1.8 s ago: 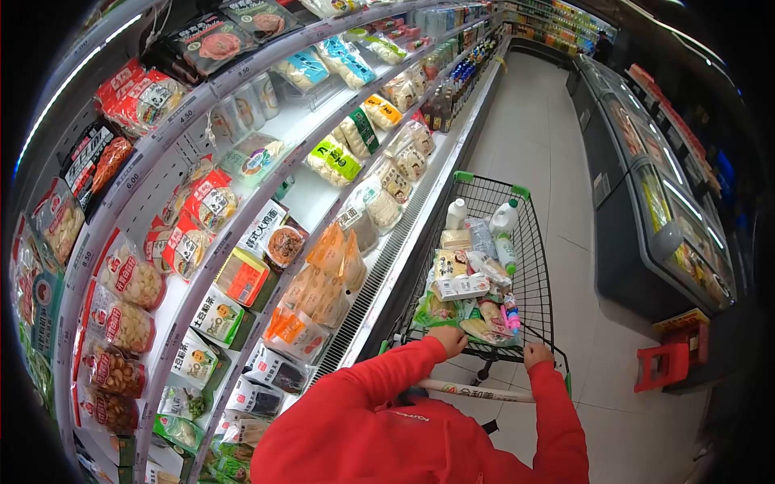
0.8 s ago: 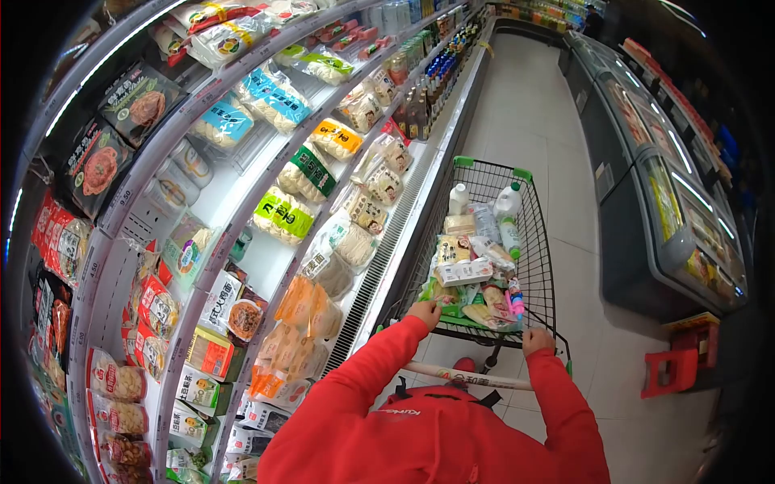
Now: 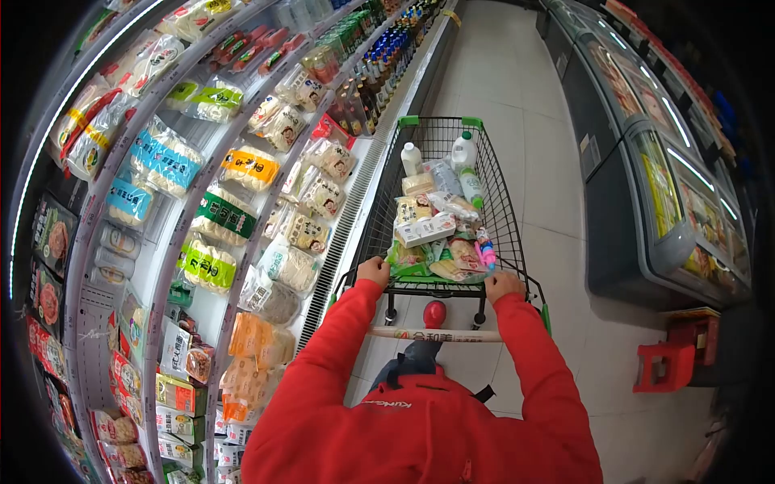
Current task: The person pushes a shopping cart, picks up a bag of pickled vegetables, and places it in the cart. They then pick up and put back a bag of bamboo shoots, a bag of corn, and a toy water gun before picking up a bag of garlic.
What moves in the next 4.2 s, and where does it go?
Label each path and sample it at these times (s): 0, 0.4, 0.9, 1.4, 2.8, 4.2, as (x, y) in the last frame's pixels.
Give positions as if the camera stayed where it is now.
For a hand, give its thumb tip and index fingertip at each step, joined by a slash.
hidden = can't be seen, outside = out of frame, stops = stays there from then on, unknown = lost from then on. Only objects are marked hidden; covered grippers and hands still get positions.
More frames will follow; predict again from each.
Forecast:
black wire shopping cart with green corners: (441, 224) (446, 173) (470, 156) (507, 152) (521, 129) (492, 121)
left hand: (385, 262)/(383, 265) (406, 223)/(403, 228) (425, 219)/(425, 228) (487, 236)/(485, 243) (577, 190)/(575, 199) (540, 124)/(542, 129)
right hand: (491, 277)/(496, 280) (515, 221)/(520, 212) (565, 222)/(562, 219) (606, 194)/(603, 196) (562, 83)/(564, 89) (457, 66)/(459, 69)

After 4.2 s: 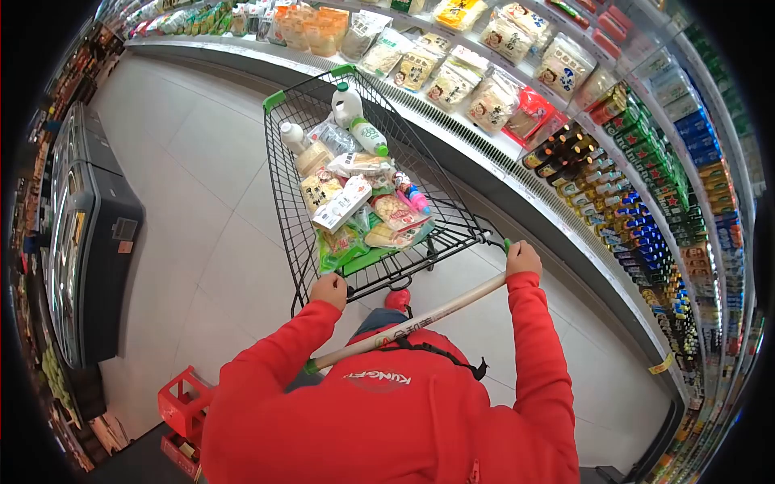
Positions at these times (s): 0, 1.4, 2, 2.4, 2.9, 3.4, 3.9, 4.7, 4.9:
black wire shopping cart with green corners: (360, 200) (368, 181) (363, 168) (348, 158) (332, 189) (325, 198) (321, 203) (328, 223) (324, 225)
left hand: (340, 279)/(340, 282) (406, 239)/(402, 248) (400, 212)/(398, 219) (399, 161)/(394, 164) (426, 181)/(411, 188) (409, 208)/(407, 217) (397, 208)/(399, 207) (394, 207)/(397, 209) (387, 219)/(390, 221)
right hand: (517, 244)/(517, 252) (506, 168)/(503, 155) (490, 139)/(486, 129) (475, 149)/(474, 142) (474, 133)/(479, 140) (486, 138)/(487, 141) (489, 136)/(492, 137) (440, 120)/(441, 121) (445, 117)/(447, 119)

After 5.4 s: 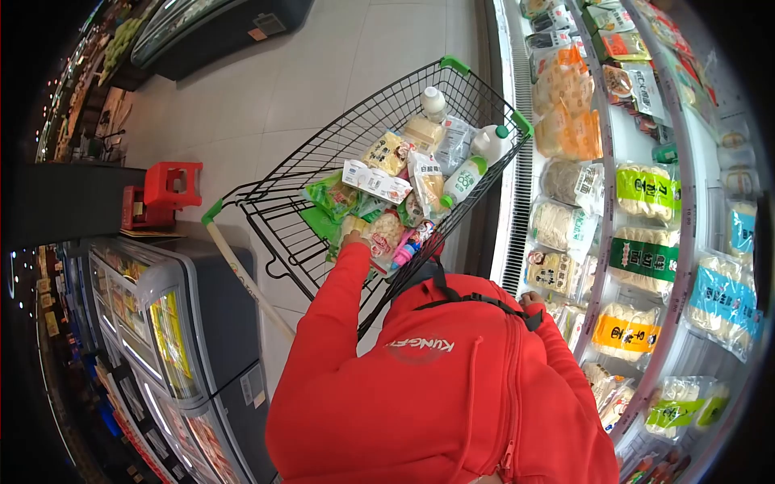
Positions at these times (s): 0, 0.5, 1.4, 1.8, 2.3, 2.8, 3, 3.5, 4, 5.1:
black wire shopping cart with green corners: (378, 194) (378, 194) (378, 194) (378, 194) (378, 194) (378, 194) (378, 194) (378, 194) (378, 194) (388, 181)
green bag of pickled vegetables: (332, 195) (332, 195) (332, 195) (332, 195) (332, 195) (332, 183) (332, 185) (336, 183) (396, 151) (549, 207)
left hand: (361, 239)/(358, 235) (365, 240)/(361, 239) (360, 182)/(350, 180) (353, 169)/(337, 171) (357, 192)/(349, 201) (354, 195)/(340, 190) (346, 190)/(336, 188) (329, 193)/(325, 196) (369, 176)/(368, 175) (439, 241)/(434, 235)
right hand: (522, 293)/(522, 295) (521, 313)/(522, 314) (523, 315)/(522, 316) (520, 323)/(520, 321) (517, 313)/(516, 312) (527, 291)/(524, 289) (521, 251)/(517, 248) (444, 203)/(441, 201) (454, 197)/(462, 157) (567, 230)/(569, 218)

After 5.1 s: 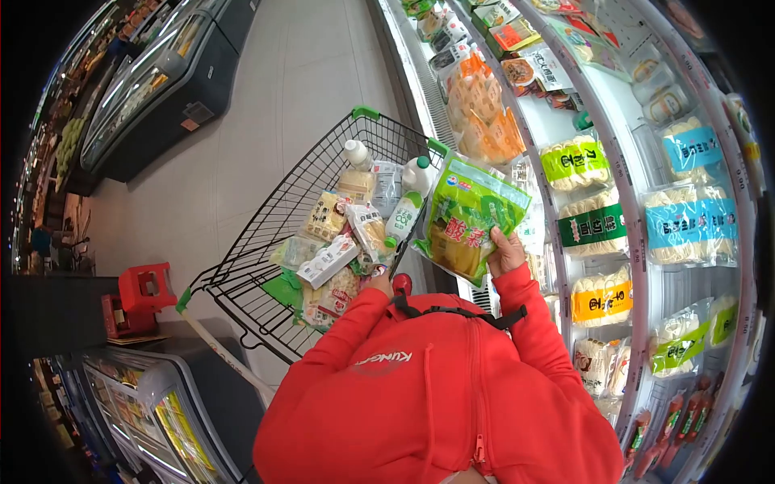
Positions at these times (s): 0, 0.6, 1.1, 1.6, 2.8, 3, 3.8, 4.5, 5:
black wire shopping cart with green corners: (333, 240) (313, 215) (308, 167) (296, 133) (342, 34) (336, 19) outside (328, 34) (328, 34)
green bag of pickled vegetables: (470, 218) (454, 224) (471, 229) (360, 194) (342, 52) (352, 37) outside outside outside
left hand: (391, 281)/(386, 277) (387, 234)/(384, 235) (426, 179)/(414, 154) (335, 191)/(348, 187) (308, 81)/(311, 86) (321, 60)/(328, 59) (339, 12)/(347, 13) outside outside
right hand: (496, 231)/(494, 220) (484, 238)/(482, 226) (500, 248)/(499, 233) (403, 197)/(393, 191) (368, 106)/(372, 99) (370, 84)/(373, 84) (378, 31)/(378, 33) outside outside

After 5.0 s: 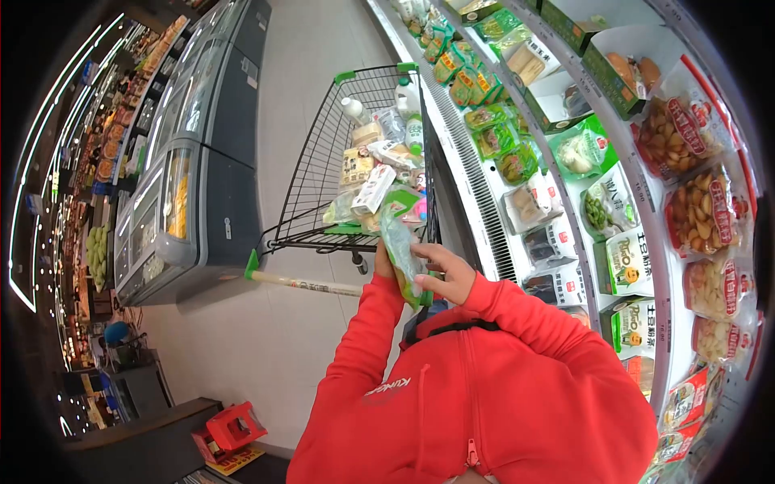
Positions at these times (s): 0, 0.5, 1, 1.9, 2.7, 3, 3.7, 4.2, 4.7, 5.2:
green bag of pickled vegetables: (402, 255) (464, 194) (499, 177) (509, 162) (505, 157) (506, 150) (501, 157) stops
left hand: (387, 234)/(403, 225) (425, 206)/(430, 199) (480, 164)/(482, 165) (348, 218)/(351, 213) (372, 214)/(374, 212) (371, 214)/(374, 212) (370, 219)/(369, 221) (371, 232)/(366, 233) (363, 254)/(367, 250) (378, 261)/(381, 255)
right hand: (420, 279)/(415, 250) (490, 216)/(487, 207) (505, 200)/(506, 200) (516, 169)/(526, 169) (501, 154)/(504, 151) (517, 160)/(518, 159) (418, 248)/(428, 213) (428, 245)/(431, 208) (423, 295)/(439, 279) (448, 303)/(459, 284)

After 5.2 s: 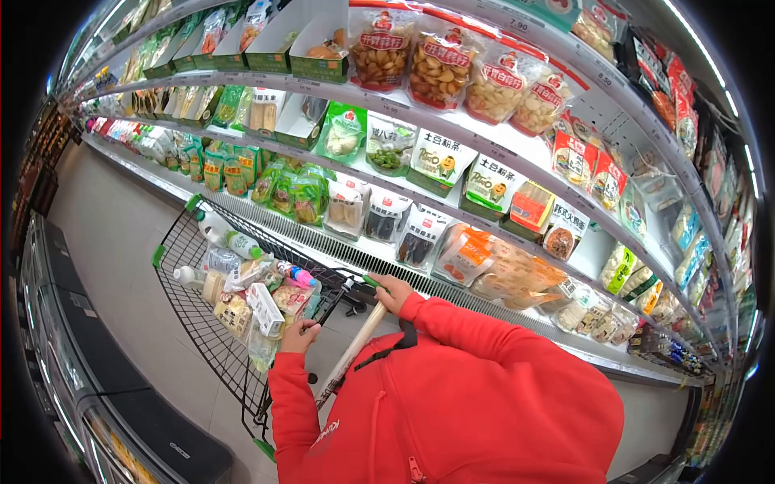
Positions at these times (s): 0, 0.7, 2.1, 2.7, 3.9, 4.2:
black wire shopping cart with green corners: (248, 296) (271, 278) (238, 307) stops
green-topped clear bag of bamboo shoots: hidden hidden (307, 295) (320, 270) (337, 267) (340, 268)
left hand: (317, 328)/(315, 325) (314, 320)/(313, 321) (295, 308)/(293, 311) (293, 286)/(286, 276) (324, 310)/(328, 293) (334, 313)/(325, 293)
right hand: (379, 291)/(371, 276) (397, 279)/(389, 267) (330, 293)/(329, 287) (326, 287)/(314, 279) (361, 284)/(347, 270) (365, 282)/(351, 269)

